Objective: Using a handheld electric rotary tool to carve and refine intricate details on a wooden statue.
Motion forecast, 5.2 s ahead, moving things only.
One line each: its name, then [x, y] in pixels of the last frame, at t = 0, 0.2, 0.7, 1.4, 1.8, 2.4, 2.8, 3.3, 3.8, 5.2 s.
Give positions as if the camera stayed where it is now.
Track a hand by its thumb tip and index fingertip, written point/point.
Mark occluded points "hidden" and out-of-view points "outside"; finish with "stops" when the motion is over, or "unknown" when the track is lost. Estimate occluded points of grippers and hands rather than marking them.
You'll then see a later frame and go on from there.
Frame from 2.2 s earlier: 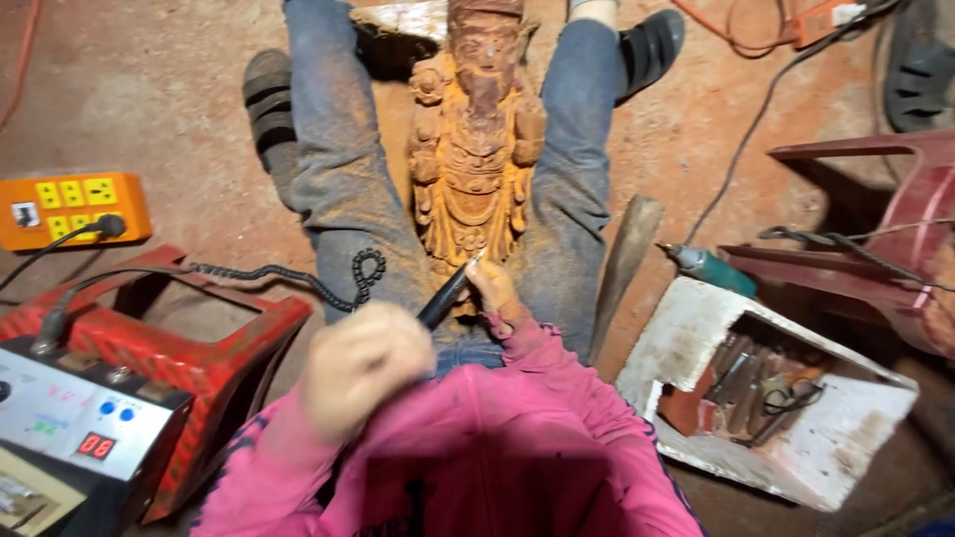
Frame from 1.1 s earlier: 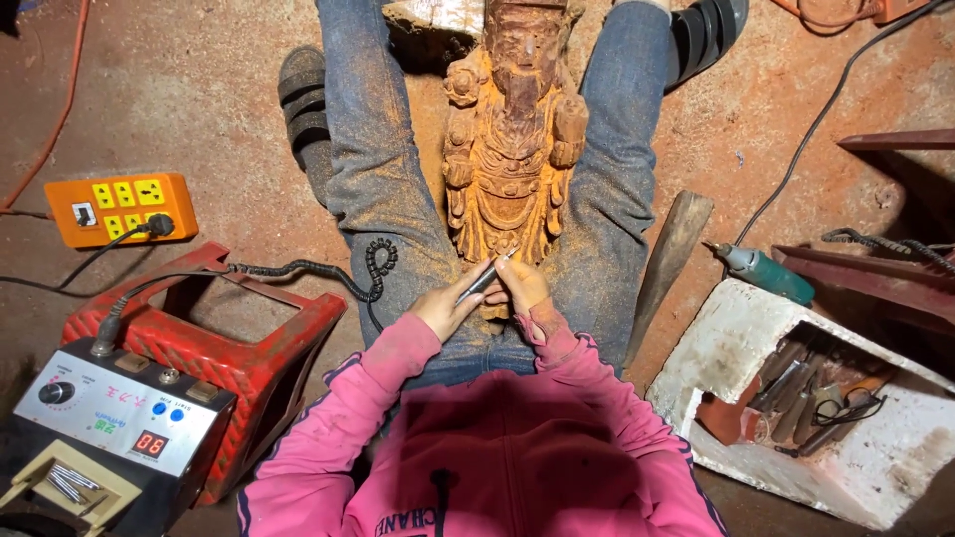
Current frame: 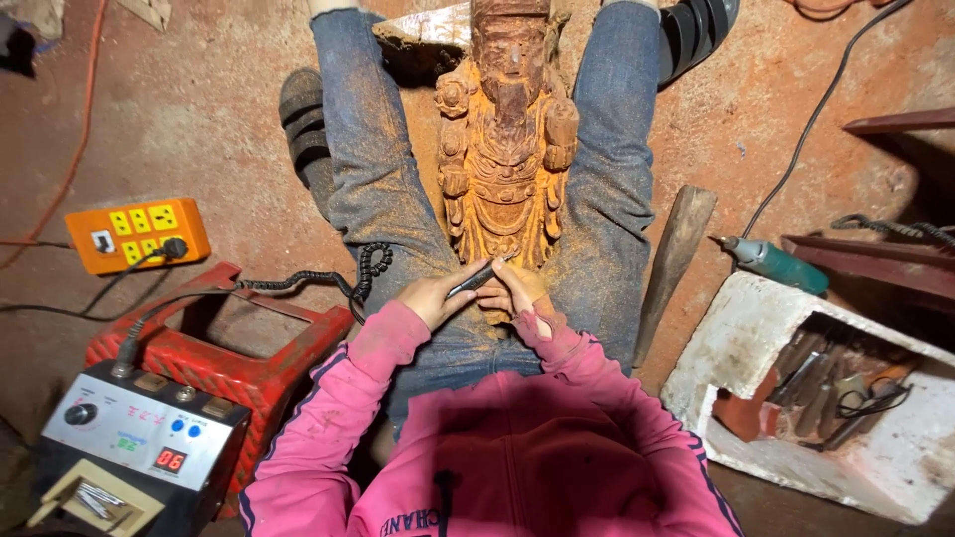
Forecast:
left hand: [468, 293]/[481, 258] [467, 290]/[483, 256] [469, 285]/[490, 255] [485, 302]/[496, 264] [490, 313]/[486, 270] [491, 314]/[485, 269] [487, 315]/[481, 272] [488, 311]/[482, 270] [488, 313]/[483, 271] [480, 316]/[470, 278]

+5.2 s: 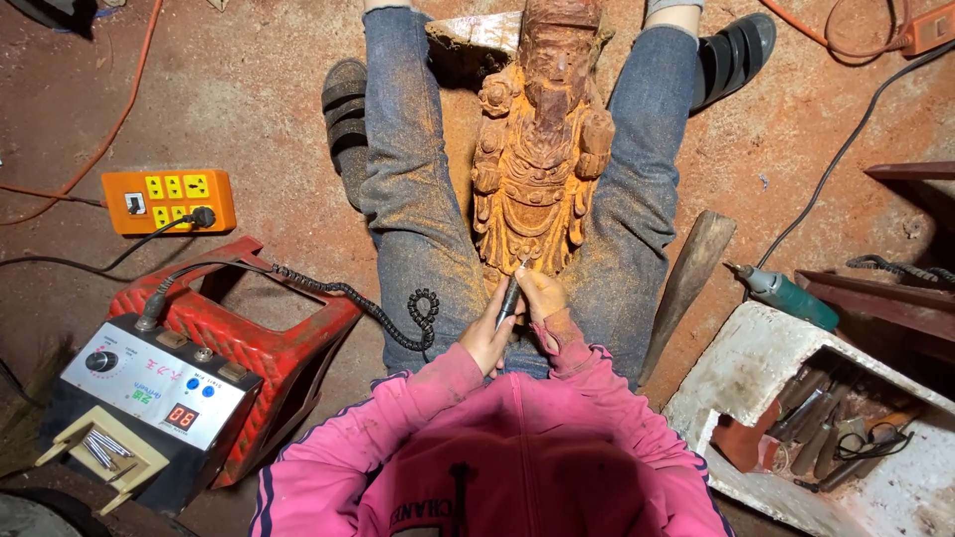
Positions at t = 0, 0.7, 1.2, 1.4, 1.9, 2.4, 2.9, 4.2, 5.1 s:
black rotary carving handpiece: [509, 298] [497, 296] [500, 294] [499, 294] [500, 294] [482, 278] [478, 250] stops
left hand: [508, 320]/[501, 281] [500, 315]/[495, 273] [502, 313]/[497, 273] [504, 313]/[498, 273] [503, 313]/[496, 273] [480, 291]/[485, 251] [464, 258]/[487, 230] [459, 265]/[485, 240] [457, 266]/[480, 239]
right hand: [519, 269]/[516, 287] [507, 268]/[505, 283] [510, 268]/[505, 278] [510, 269]/[505, 280] [509, 268]/[505, 279] [502, 256]/[493, 264] [505, 243]/[489, 247] stops

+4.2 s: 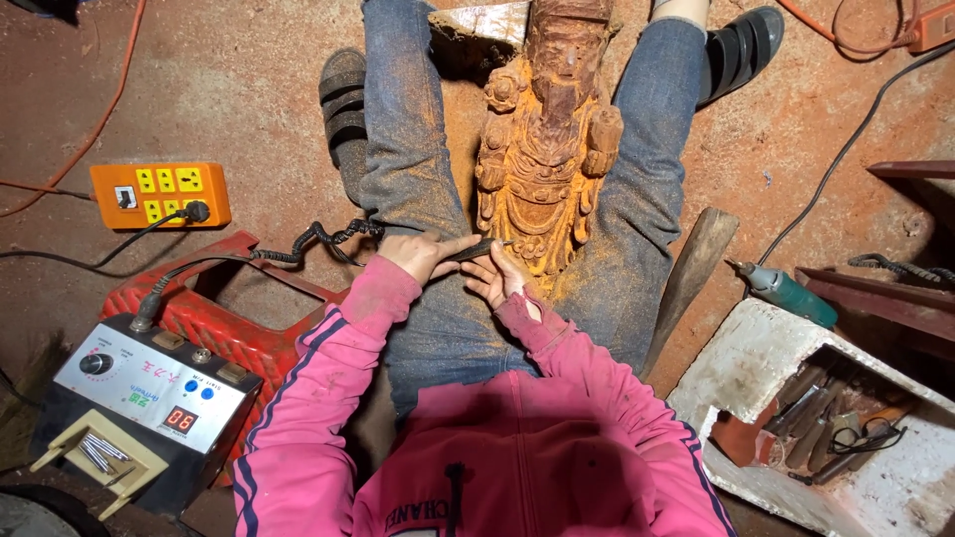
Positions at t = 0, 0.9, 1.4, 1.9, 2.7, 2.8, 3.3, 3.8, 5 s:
black rotary carving handpiece: [470, 252] [468, 250] [469, 247] [468, 260] [486, 286] [486, 286] [488, 285] [493, 280] [603, 288]
left hand: [453, 262]/[479, 236] [452, 263]/[474, 235] [455, 259]/[479, 232] [457, 273]/[475, 245] [493, 305]/[485, 265] [494, 305]/[485, 265] [495, 304]/[486, 264] [498, 301]/[491, 262] [631, 302]/[622, 292]
right hand: [498, 242]/[484, 246] [494, 241]/[484, 241] [497, 238]/[487, 239] [493, 245]/[482, 249] [499, 256]/[496, 271] [499, 256]/[497, 270] [499, 254]/[498, 269] [508, 253]/[503, 266] [572, 259]/[578, 272]

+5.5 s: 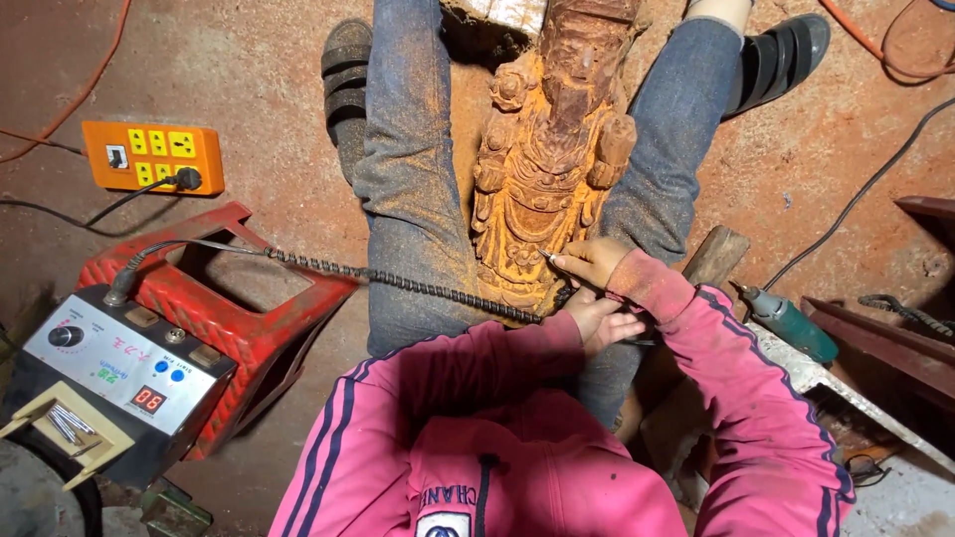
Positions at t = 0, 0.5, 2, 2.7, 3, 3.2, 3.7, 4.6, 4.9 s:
black rotary carving handpiece: [589, 291] [587, 287] [595, 279] [597, 281] [597, 280] [596, 280] [591, 280] [553, 270] [539, 266]
left hand: [625, 303]/[616, 277] [629, 293]/[614, 270] [636, 276]/[634, 253] [631, 288]/[626, 262] [631, 284]/[621, 263] [631, 280]/[623, 263] [629, 281]/[627, 264] [570, 309]/[565, 289] [564, 298]/[557, 285]
right hand: [557, 261]/[576, 275] [553, 256]/[574, 269] [553, 254]/[582, 264] [551, 252]/[580, 265] [552, 250]/[584, 262] [553, 252]/[583, 263] [553, 253]/[586, 261] [543, 243]/[556, 250] [533, 238]/[545, 249]

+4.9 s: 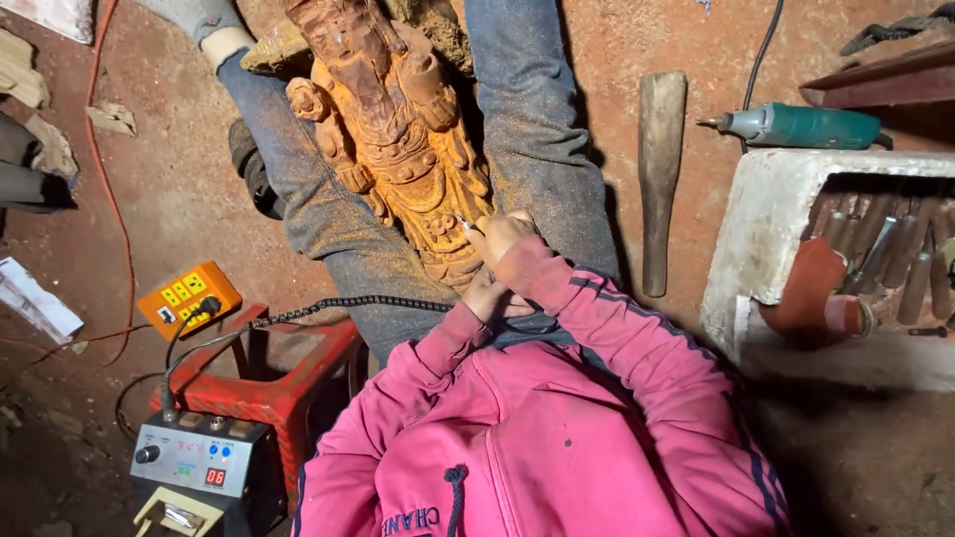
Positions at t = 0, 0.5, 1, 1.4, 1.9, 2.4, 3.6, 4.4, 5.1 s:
black rotary carving handpiece: [486, 257] [485, 254] [487, 260] [484, 260] [465, 275] [462, 281] [444, 285] [462, 290] [460, 289]
left hand: [521, 275]/[515, 265] [514, 276]/[512, 268] [515, 282]/[510, 268] [511, 289]/[508, 274] [477, 299]/[469, 292] [469, 299]/[466, 307] [448, 305]/[443, 310] [469, 309]/[469, 304] [464, 309]/[461, 303]
right hand: [466, 235]/[487, 238] [465, 233]/[485, 240] [466, 238]/[485, 244] [466, 243]/[483, 248] [470, 245]/[479, 255] [466, 250]/[468, 255] [452, 252]/[456, 259] [460, 263]/[461, 264] [460, 262]/[463, 265]

